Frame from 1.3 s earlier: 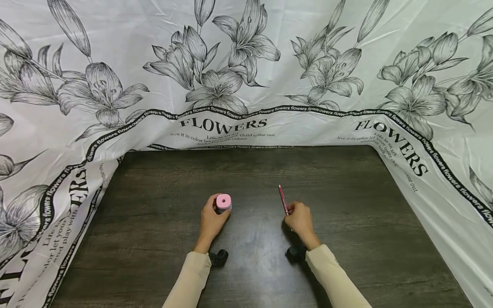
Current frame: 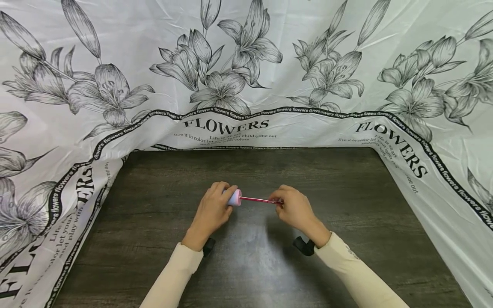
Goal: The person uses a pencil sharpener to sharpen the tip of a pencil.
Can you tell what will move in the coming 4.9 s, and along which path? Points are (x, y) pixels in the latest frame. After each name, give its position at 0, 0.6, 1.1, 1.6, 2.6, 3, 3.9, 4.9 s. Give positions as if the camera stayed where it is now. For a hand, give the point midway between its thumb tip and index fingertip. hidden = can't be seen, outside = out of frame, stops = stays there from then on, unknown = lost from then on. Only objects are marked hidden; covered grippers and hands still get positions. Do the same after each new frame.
right hand: (269, 204) (262, 199) (264, 198) (261, 199) stops

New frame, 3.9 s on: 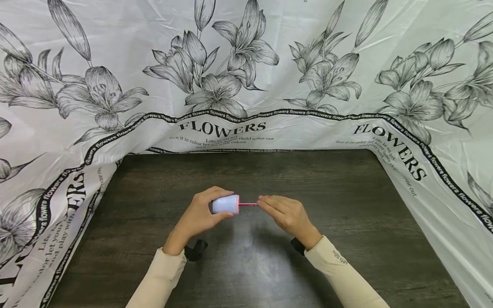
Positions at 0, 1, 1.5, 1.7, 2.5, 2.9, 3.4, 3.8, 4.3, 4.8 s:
pink and lavender pencil sharpener: (226, 204) (224, 206) (228, 206) (224, 205) (231, 206) (229, 204) (235, 204) (227, 207) (236, 207) (228, 207)

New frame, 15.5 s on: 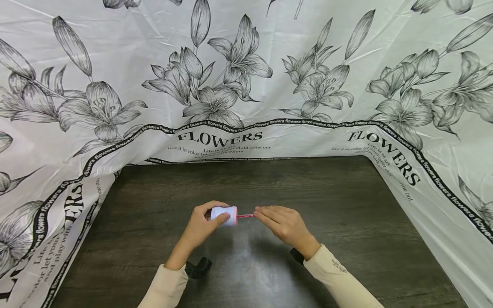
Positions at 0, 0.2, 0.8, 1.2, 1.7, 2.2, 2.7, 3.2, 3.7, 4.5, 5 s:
pink and lavender pencil sharpener: (223, 216) (225, 217) (228, 218) (225, 216) (232, 220) (224, 216) (229, 217) (226, 219) (224, 213) (228, 216) (224, 215)
left hand: (224, 213) (225, 217) (231, 217) (227, 214) (233, 223) (226, 213) (230, 220) (230, 218) (226, 211) (230, 216) (226, 212)

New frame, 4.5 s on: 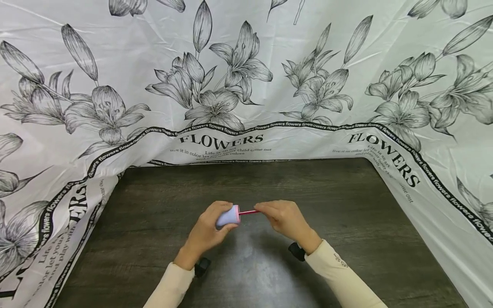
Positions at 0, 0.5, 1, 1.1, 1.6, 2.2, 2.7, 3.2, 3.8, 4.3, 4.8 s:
right hand: (253, 209) (253, 212) (253, 222) (253, 221) (252, 212) (252, 220) (251, 213) (253, 214) (250, 213) (254, 215) (253, 220)

